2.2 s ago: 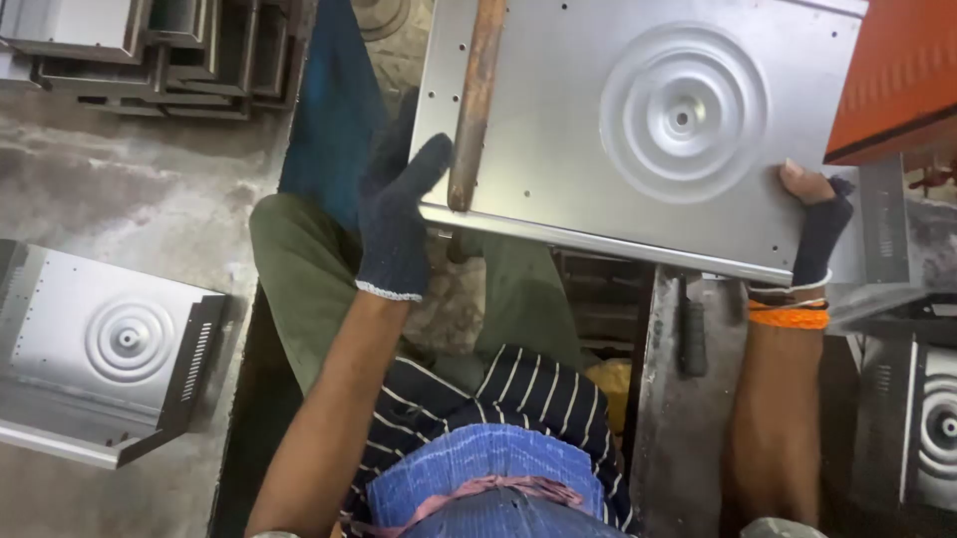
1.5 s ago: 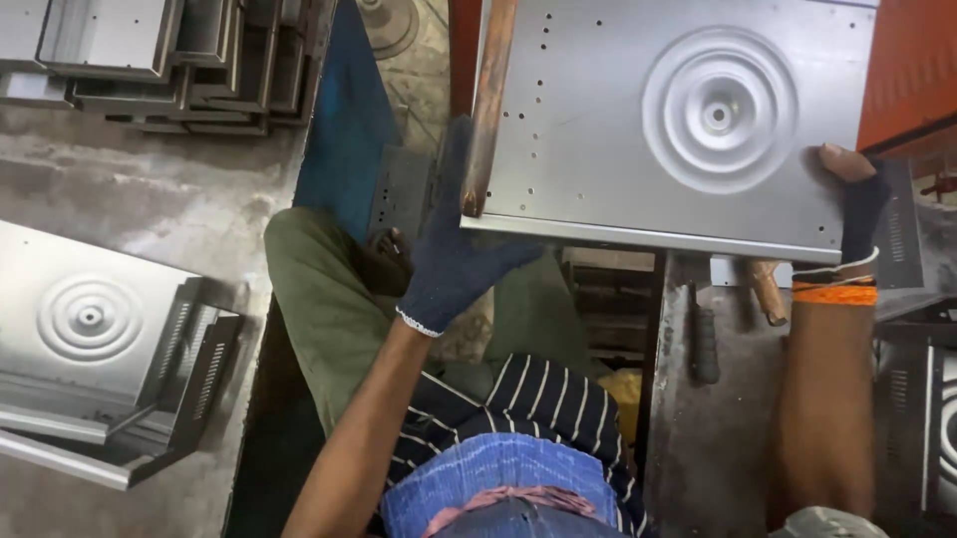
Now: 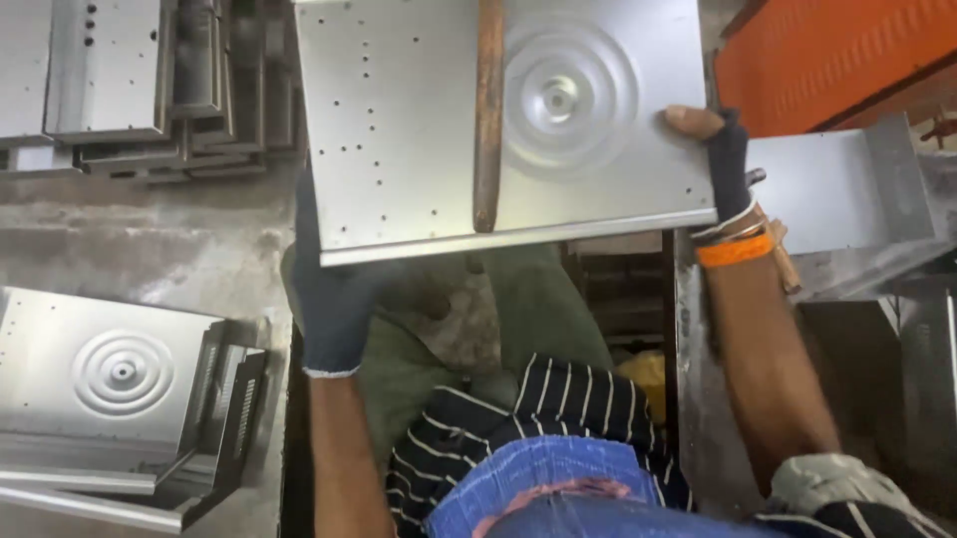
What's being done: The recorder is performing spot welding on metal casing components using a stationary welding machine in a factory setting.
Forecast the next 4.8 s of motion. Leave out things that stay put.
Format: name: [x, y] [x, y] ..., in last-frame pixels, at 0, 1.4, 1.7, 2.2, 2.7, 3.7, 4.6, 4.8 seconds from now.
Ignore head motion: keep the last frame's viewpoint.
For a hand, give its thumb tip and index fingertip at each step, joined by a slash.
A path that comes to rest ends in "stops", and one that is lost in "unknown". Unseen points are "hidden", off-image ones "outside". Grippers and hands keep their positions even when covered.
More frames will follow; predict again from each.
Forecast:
metal casing with ring-embossed face and attached side panel: [505, 120] [458, 120] [552, 136] [553, 196] [568, 195] [563, 199] [554, 143] [560, 145]
left hand: [393, 251]/[327, 178] [316, 213]/[312, 185] [374, 211]/[397, 177] [473, 166]/[457, 153] [455, 162]/[460, 141] [436, 154]/[448, 161] [419, 90]/[433, 118] [419, 94]/[435, 108]
right hand: [673, 114]/[646, 118] [644, 115]/[615, 105] [683, 182]/[663, 165] [553, 168]/[559, 133] [512, 158]/[555, 179] [509, 159]/[555, 183] [511, 111]/[544, 122] [514, 124]/[547, 131]

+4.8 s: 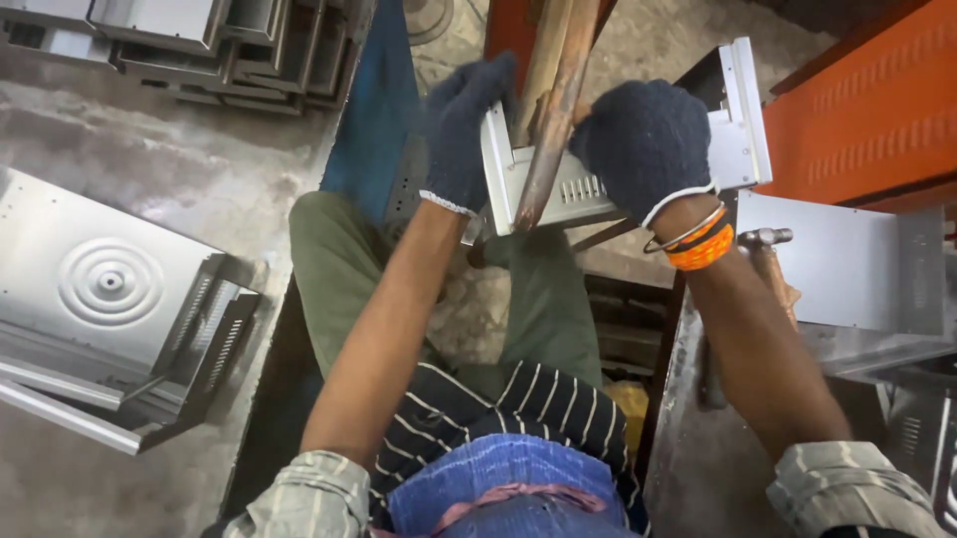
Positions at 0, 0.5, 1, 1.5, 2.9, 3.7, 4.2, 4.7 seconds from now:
metal casing with ring-embossed face and attached side panel: [616, 149] [617, 168] [615, 237] [533, 271] [433, 149] [450, 153] [466, 109] [476, 114]
left hand: [496, 67]/[507, 85] [491, 94]/[502, 111] [474, 154]/[484, 177] [329, 234]/[361, 234] [518, 118]/[481, 142] [532, 118]/[492, 148] [552, 77]/[515, 100] [560, 100]/[520, 117]
right hand: [576, 120]/[605, 135] [572, 153]/[596, 157] [559, 191]/[608, 231] [772, 251]/[706, 260] [572, 130]/[574, 105] [591, 129]/[573, 124] [618, 80]/[601, 102] [633, 104]/[630, 104]

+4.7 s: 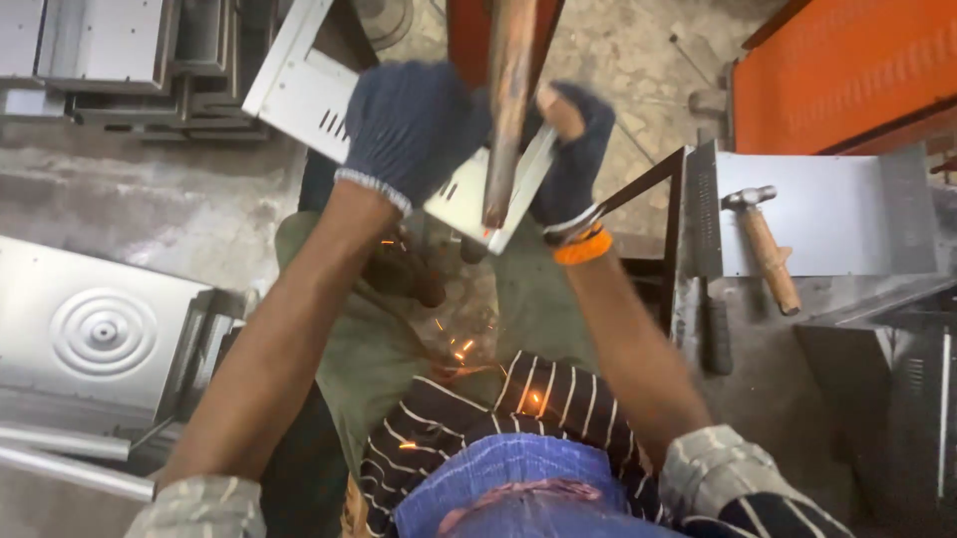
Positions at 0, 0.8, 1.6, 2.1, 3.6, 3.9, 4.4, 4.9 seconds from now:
metal casing with ring-embossed face and attached side panel: [401, 127] [504, 407] outside outside outside outside outside outside
left hand: [484, 103]/[448, 124] [496, 314]/[476, 374] outside [793, 496]/[835, 437] [805, 431]/[846, 365] [794, 414]/[839, 349] [793, 413]/[825, 346] [807, 415]/[840, 347]
right hand: [562, 97]/[561, 96] [651, 229]/[610, 270] outside [877, 494]/[842, 512] [899, 424]/[869, 434] [908, 404]/[875, 416] [920, 383]/[882, 398] [902, 380]/[872, 393]

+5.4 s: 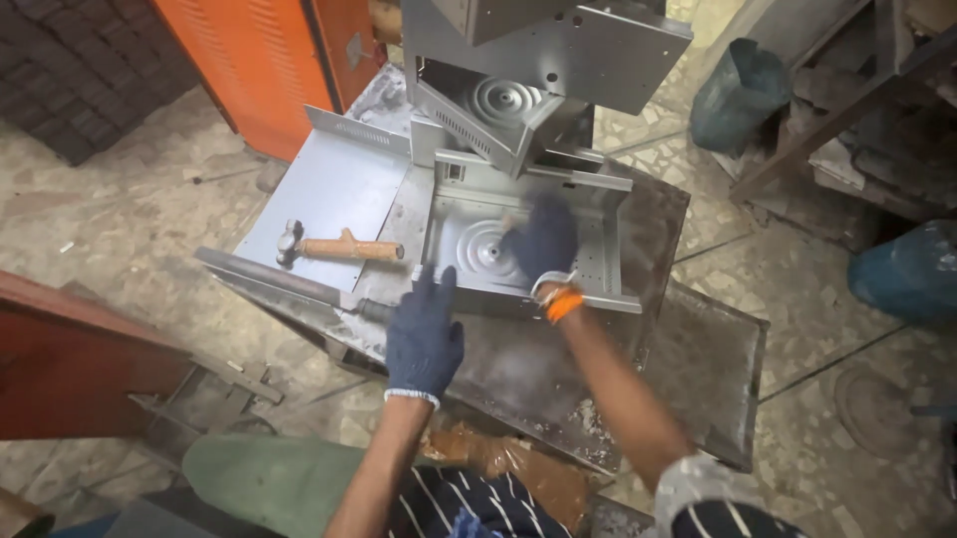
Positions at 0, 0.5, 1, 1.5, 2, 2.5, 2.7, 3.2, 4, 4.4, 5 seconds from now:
metal casing with ring-embossed face and attached side panel: [523, 239] [526, 233] [523, 232] [539, 267] [536, 292] [391, 481] stops
left hand: [453, 327]/[442, 269] [476, 330]/[471, 267] [472, 338]/[465, 270] [469, 350]/[468, 285] [468, 373]/[464, 308] [335, 421]/[323, 398] outside outside outside outside outside
right hand: [510, 231]/[533, 196] [535, 192]/[557, 156] [511, 249]/[520, 234] [488, 321]/[518, 307] [490, 333]/[515, 320] [324, 428]/[327, 410] outside outside outside outside outside

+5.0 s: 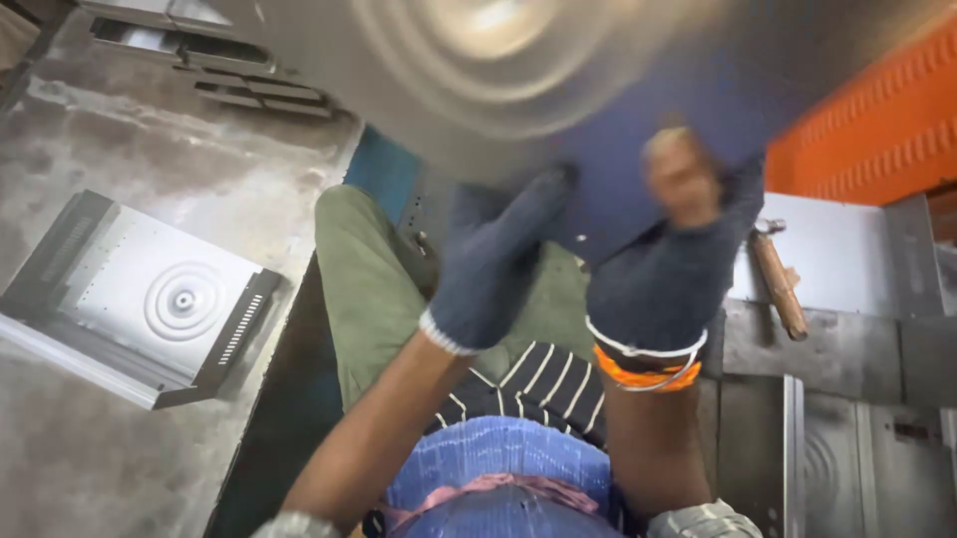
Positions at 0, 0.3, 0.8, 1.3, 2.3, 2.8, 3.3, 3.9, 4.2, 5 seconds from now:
ring-embossed metal panel with vented flanges: hidden [829, 101] [620, 79] [592, 62] [549, 64] [528, 44] [529, 51] [533, 56] [541, 54] [567, 54]
narrow metal tray panel with holes: outside outside outside outside [329, 111] [356, 201] [398, 265] [213, 81] [401, 210] [450, 119]
left hand: [552, 182]/[549, 131] [715, 249]/[709, 229] [556, 258]/[562, 237] [422, 44]/[423, 75] [332, 207]/[356, 204] [378, 243]/[400, 244] [383, 269]/[401, 274] [400, 234]/[418, 245] [412, 224]/[429, 240] [421, 142]/[461, 152]
right hand: [647, 168]/[681, 120] [743, 253]/[683, 235] [580, 263]/[569, 245] [531, 269]/[541, 249] [545, 252]/[528, 246] [550, 236]/[544, 223] [549, 236]/[544, 222] [559, 240]/[556, 225] [564, 240]/[560, 223] [569, 242]/[557, 231]

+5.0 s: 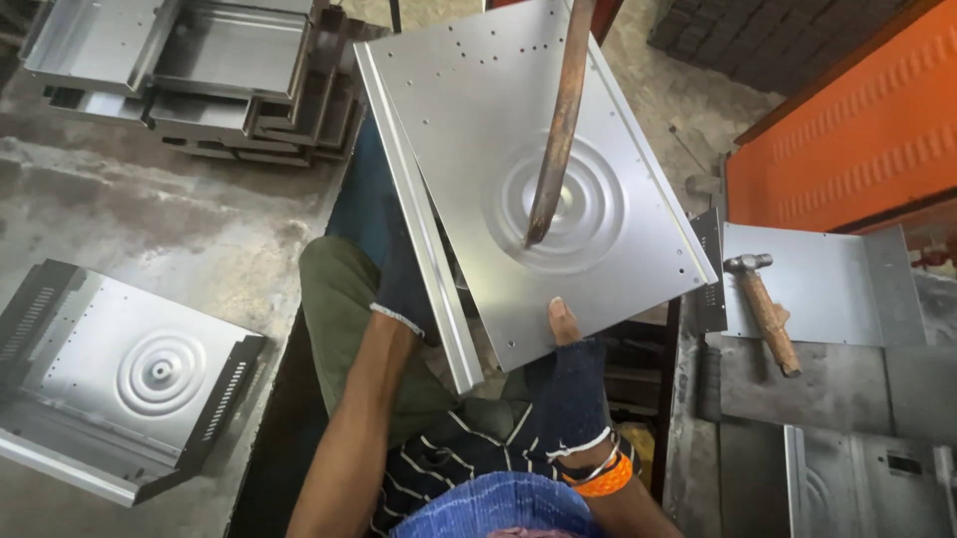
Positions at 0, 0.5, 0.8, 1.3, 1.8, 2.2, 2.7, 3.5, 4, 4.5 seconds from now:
ring-embossed metal panel with vented flanges: [538, 176] [531, 180] [533, 185] [541, 199] [569, 181] [600, 149] [604, 156] [520, 182] [484, 181] [589, 197]
narrow metal tray panel with holes: [419, 224] [421, 213] [423, 219] [426, 223] [453, 197] [480, 158] [487, 162] [428, 237] [436, 274] [566, 302]
left hand: [397, 200]/[439, 207] [397, 182]/[446, 175] [437, 234]/[435, 213] [456, 269]/[430, 192] [469, 241]/[486, 223] [494, 170]/[480, 113] [513, 190]/[482, 119] [511, 296]/[529, 279] [355, 230]/[293, 216] [425, 202]/[417, 163]
right hand: [557, 306]/[543, 290] [533, 335]/[533, 303] [547, 306]/[525, 299] [688, 313]/[656, 280] [720, 243]/[689, 221] [723, 243]/[700, 229] [737, 187]/[711, 181] [673, 276]/[636, 245] [621, 259]/[604, 236] [727, 260]/[713, 246]

